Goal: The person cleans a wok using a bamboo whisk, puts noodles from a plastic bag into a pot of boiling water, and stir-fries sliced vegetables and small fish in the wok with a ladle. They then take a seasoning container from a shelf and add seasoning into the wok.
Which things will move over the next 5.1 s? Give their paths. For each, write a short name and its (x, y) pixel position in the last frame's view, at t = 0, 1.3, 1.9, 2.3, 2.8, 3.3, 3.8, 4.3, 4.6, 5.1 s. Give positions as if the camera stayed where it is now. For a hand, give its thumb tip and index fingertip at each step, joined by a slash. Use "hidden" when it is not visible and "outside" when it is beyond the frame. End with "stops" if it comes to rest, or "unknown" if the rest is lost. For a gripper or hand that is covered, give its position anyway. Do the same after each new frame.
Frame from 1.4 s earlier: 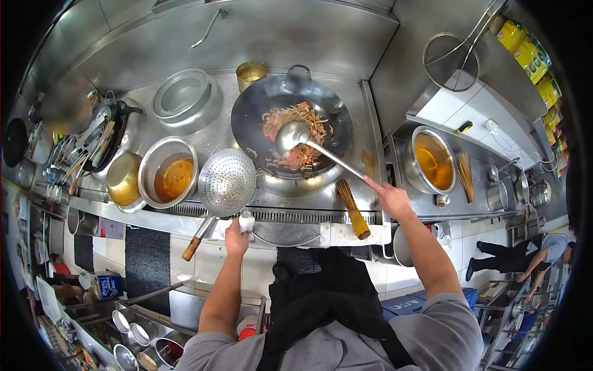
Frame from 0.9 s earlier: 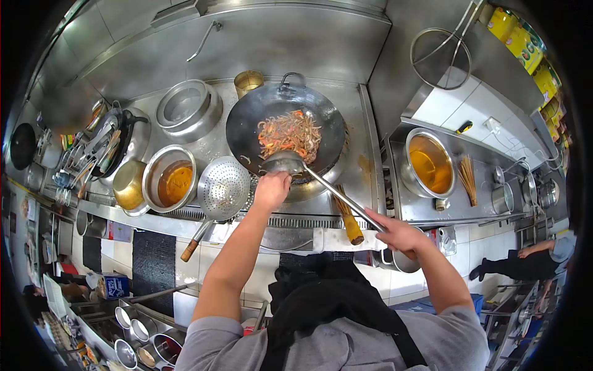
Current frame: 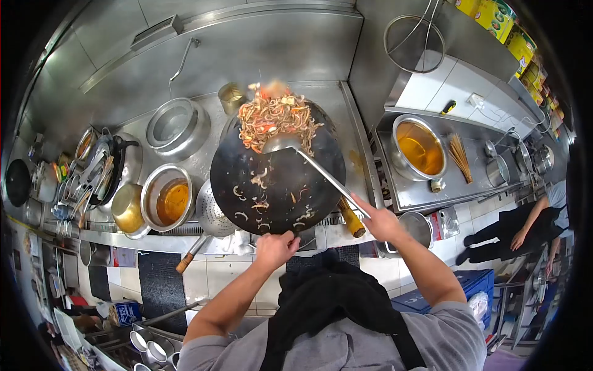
black wok: (277, 169) (276, 136) (275, 136) (276, 138) (275, 139) (274, 142) (283, 139) stops
long steel ladle: (320, 170) (369, 198) (364, 201) stops
left hand: (296, 232)/(286, 236) (296, 181)/(289, 185) (292, 179)/(286, 181) (295, 171)/(293, 167) (306, 172)/(307, 167) (307, 174)/(309, 169) (319, 174)/(321, 169) (324, 184)/(325, 179) (328, 193)/(333, 188) (378, 210)/(382, 208)
right hand: (367, 222)/(356, 194) (379, 248)/(384, 225) (378, 244)/(381, 230) (385, 267)/(387, 259) (386, 264)/(387, 257) (385, 264)/(386, 258) (387, 259)/(388, 253) (384, 264)/(384, 259) (385, 265)/(387, 260) (372, 272)/(369, 270)

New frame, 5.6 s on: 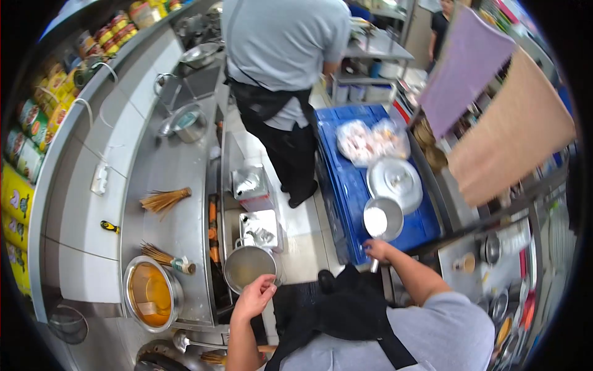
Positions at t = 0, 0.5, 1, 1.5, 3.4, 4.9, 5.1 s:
translucent seasoning container: hidden hidden hidden hidden hidden (202, 67) (262, 82)
orange plastic lid: hidden hidden hidden hidden hidden (183, 57) (246, 82)
left hand: (270, 287)/(270, 278) (154, 142)/(152, 135) (162, 11)/(161, 5) (246, 105)/(247, 109) (206, 75)/(203, 80) (246, 55)/(236, 66) (267, 97)/(258, 109)
right hand: (364, 252)/(363, 247) (360, 146)/(354, 140) (319, 20)/(312, 18) (310, 103)/(304, 104) (182, 31)/(180, 35) (200, 51)/(188, 55) (255, 61)/(236, 68)

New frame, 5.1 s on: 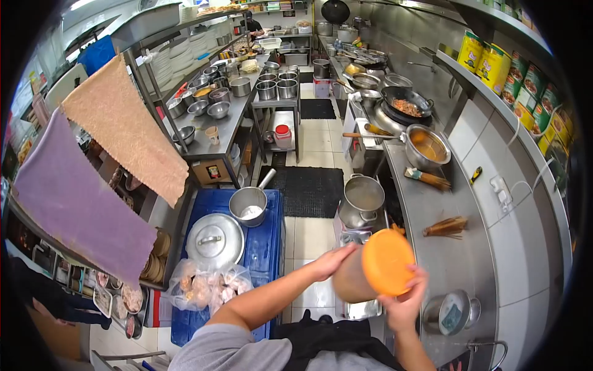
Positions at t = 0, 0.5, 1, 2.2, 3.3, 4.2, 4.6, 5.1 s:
translucent seasoning container: (363, 275) (305, 213) (300, 154) (326, 86) (339, 72) (327, 72) (343, 72) (349, 74)
orange plastic lid: (388, 262) (325, 198) (308, 144) (337, 64) (350, 55) (336, 72) (356, 72) (363, 74)
small metal spoon: hidden hidden hidden hidden (346, 58) (347, 65) (347, 69) (353, 70)
left hand: (355, 246)/(365, 249) (307, 201)/(313, 210) (295, 148)/(299, 150) (339, 80)/(342, 85) (345, 67)/(348, 71) (331, 68)/(333, 71) (350, 69)/(352, 72) (357, 71)/(359, 74)
right hand: (380, 300)/(410, 283) (328, 197)/(322, 176) (287, 130)/(290, 130) (333, 63)/(336, 59) (353, 56)/(354, 58) (384, 76)/(386, 76) (350, 67)/(351, 68) (354, 71)/(355, 72)

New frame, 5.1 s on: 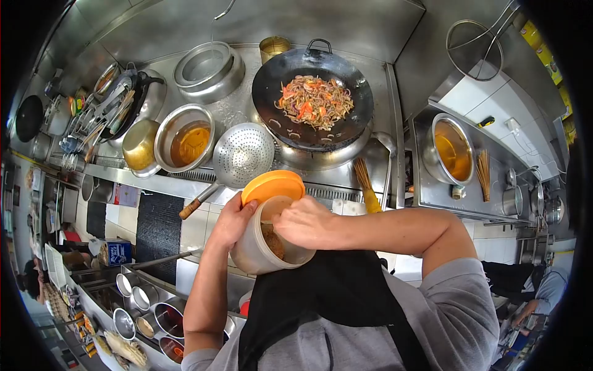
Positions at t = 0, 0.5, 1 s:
translucent seasoning container: (273, 237) (283, 209) (287, 186)
orange plastic lid: (273, 187) (282, 161) (285, 143)
small metal spoon: (269, 223) (295, 215) (326, 103)
left hand: (256, 201)/(259, 195) (263, 172)/(267, 166) (268, 154)/(274, 153)
right hand: (291, 229)/(291, 225) (309, 204)/(312, 205) (348, 101)/(351, 108)

